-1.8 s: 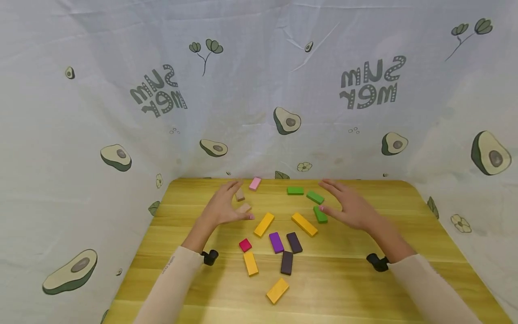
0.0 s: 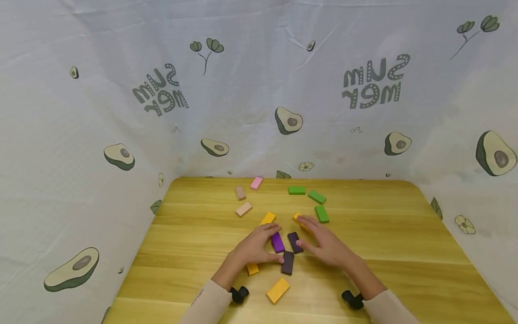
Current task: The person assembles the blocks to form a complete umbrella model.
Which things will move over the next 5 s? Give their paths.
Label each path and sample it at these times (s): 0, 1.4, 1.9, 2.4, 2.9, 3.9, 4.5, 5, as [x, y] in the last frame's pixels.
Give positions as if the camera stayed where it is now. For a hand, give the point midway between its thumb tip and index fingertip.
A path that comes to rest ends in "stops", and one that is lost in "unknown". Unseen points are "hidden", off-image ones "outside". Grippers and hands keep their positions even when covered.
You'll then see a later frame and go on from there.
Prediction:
purple block: [278, 243] [275, 239] [280, 229] [283, 229] [283, 228] [283, 226] stops
left hand: [293, 245] [286, 242] [290, 231] [293, 230] [293, 228] [292, 225] stops
right hand: [307, 232] [305, 242] [306, 242] [304, 241] [304, 245] [303, 242] [297, 240] [293, 241]

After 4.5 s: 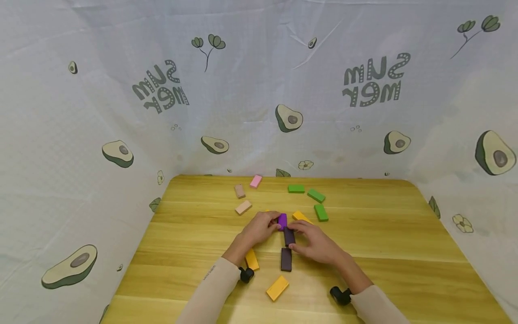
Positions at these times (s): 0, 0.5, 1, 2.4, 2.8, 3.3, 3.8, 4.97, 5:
left hand: [291, 220] [291, 220] [291, 220] [291, 221] [288, 230] [296, 252] stops

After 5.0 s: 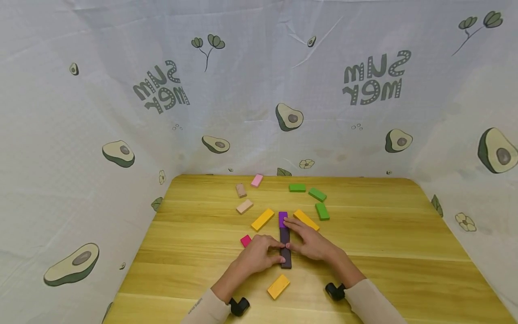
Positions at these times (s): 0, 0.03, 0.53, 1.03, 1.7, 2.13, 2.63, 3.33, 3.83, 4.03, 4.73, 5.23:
long yellow block: [307, 220] [307, 220] [307, 220] [307, 220] [307, 220] [307, 220] [307, 220] [307, 220] [305, 220] [305, 219] [303, 215] [298, 208]
left hand: [295, 255] [295, 255] [295, 255] [295, 256] [296, 243] [297, 243] unknown
right hand: [294, 235] [294, 235] [294, 237] [294, 238] [294, 238] [295, 238] [295, 237] [309, 221] [311, 221] [311, 220] [310, 215] [306, 209]

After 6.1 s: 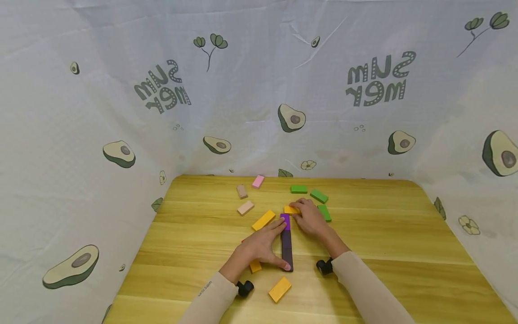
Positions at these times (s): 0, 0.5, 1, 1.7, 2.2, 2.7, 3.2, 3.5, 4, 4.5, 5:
right hand: [301, 211] [301, 211] [302, 211] [302, 212] [299, 217] [297, 233] [296, 236] stops

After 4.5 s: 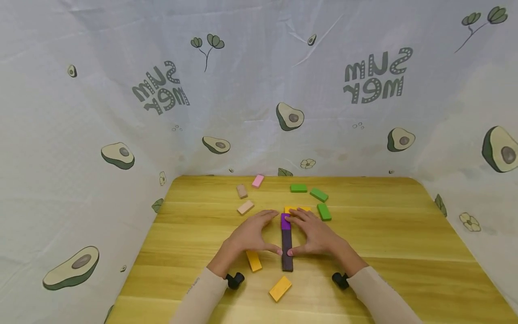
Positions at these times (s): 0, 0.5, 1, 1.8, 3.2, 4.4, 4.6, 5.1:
long yellow block: [263, 219] [263, 219] [265, 218] [266, 212] [279, 215] [282, 215] [276, 213] [276, 213]
left hand: [290, 233] [279, 223] [278, 223] [277, 215] [287, 216] [291, 217] [295, 219] [302, 237]

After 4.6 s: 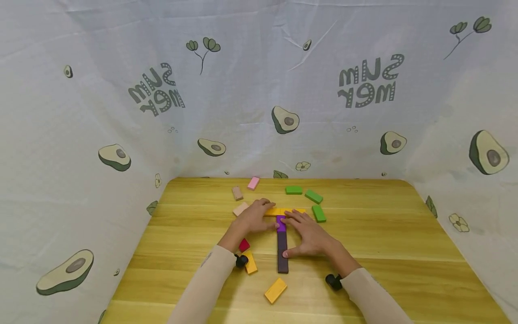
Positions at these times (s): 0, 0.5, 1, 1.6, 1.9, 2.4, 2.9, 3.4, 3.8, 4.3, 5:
green block: [319, 213] [319, 213] [319, 213] [319, 213] [319, 213] [319, 213] [319, 213] [319, 215] [319, 214] [313, 211] [310, 208]
left hand: [286, 217] [291, 234] [294, 236] unknown

